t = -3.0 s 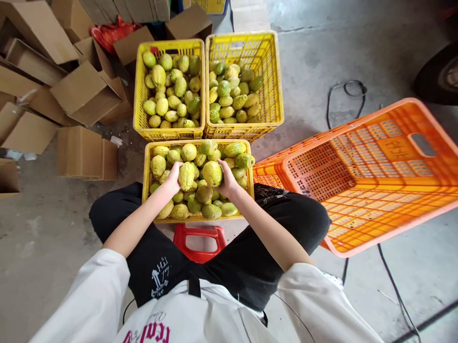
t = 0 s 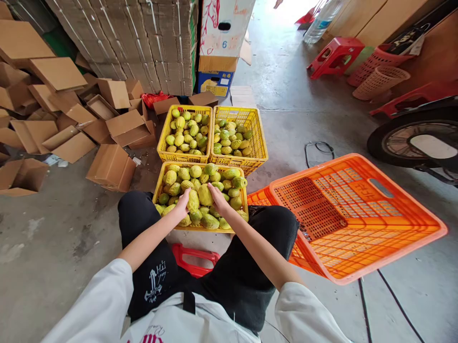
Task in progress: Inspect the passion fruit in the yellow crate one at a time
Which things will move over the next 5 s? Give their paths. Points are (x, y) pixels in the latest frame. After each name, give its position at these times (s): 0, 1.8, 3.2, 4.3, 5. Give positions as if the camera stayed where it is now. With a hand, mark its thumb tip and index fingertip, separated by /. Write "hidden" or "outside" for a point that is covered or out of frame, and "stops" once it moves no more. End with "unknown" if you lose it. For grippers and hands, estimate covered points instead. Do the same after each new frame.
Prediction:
left hand: (194, 185)/(192, 190) (187, 191)/(186, 192) (188, 187)/(194, 188) (186, 184)/(192, 188) (186, 190)/(191, 188)
right hand: (201, 182)/(208, 189) (202, 192)/(203, 193) (210, 185)/(204, 193) stops

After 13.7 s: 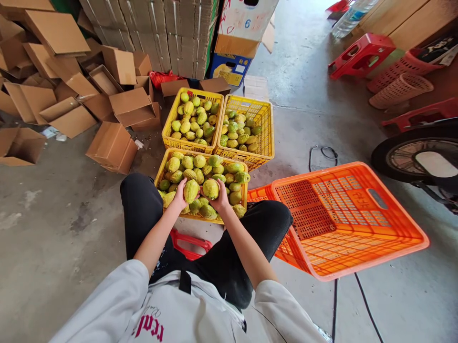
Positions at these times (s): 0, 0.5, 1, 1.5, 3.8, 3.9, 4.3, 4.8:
yellow-green oblong fruit: (191, 191) (188, 190) (188, 189) (187, 191) (194, 208) (194, 209) (223, 134) (258, 116)
round yellow-green fruit: (210, 189) (210, 188) (209, 189) (208, 190) (201, 99) stops
left hand: (189, 177)/(194, 179) (186, 179)/(190, 178) (185, 173)/(192, 175) (189, 176)/(190, 179) (204, 192)/(196, 194) (205, 195)/(198, 196) (231, 123)/(235, 129) (199, 147)/(186, 140)

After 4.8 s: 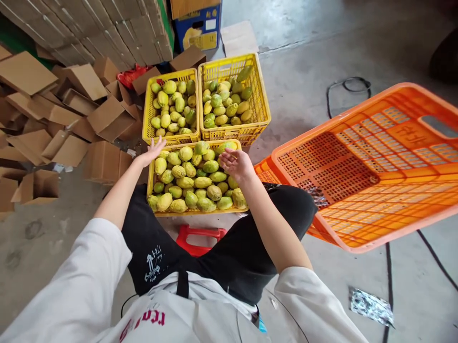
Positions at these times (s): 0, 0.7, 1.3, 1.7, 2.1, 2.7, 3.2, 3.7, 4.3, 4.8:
bright yellow fruit: (189, 169) (190, 172) (173, 141) (173, 148) (173, 150) (171, 150) (167, 149) (160, 173) (184, 186) (182, 187)
green ridged fruit: (234, 158) (234, 158) (234, 158) (234, 158) (234, 158) (234, 153) (217, 152) (239, 167) (203, 185) (206, 175)
left hand: (176, 144)/(166, 138) (192, 189)/(196, 176) (174, 130)/(182, 136) (171, 135)/(179, 139) (175, 136)/(180, 144) (173, 135)/(179, 140) (165, 135)/(175, 137) (158, 157)/(169, 157) (181, 177)/(186, 171) (186, 176)/(186, 171)
right hand: (225, 150)/(231, 149) (213, 160)/(215, 156) (219, 152)/(223, 148) (250, 148)/(256, 143) (230, 135)/(238, 120) (228, 156)/(231, 147) (221, 138)/(221, 147) (248, 148)/(235, 153) (204, 168)/(202, 169) (203, 162)/(207, 165)

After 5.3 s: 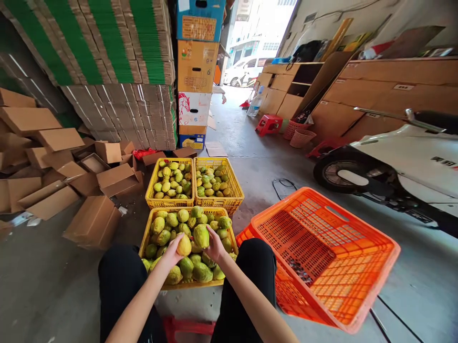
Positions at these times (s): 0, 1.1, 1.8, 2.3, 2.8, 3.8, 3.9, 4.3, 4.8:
bright yellow fruit: (183, 245) (183, 236) (177, 240) (180, 241) (177, 237) (180, 240) (183, 236) (181, 237) (180, 240)
left hand: (185, 234)/(184, 231) (181, 229)/(184, 226) (171, 228)/(182, 229) (180, 231)/(184, 230) (170, 229)/(180, 226) (179, 229)/(184, 228) (176, 230)/(182, 227) (180, 228)/(181, 226) (181, 230)/(184, 228)
right hand: (202, 221)/(201, 227) (199, 230)/(204, 230) (201, 229)/(200, 227) (196, 228)/(198, 232) (205, 220)/(204, 227) (202, 225)/(206, 229) stops

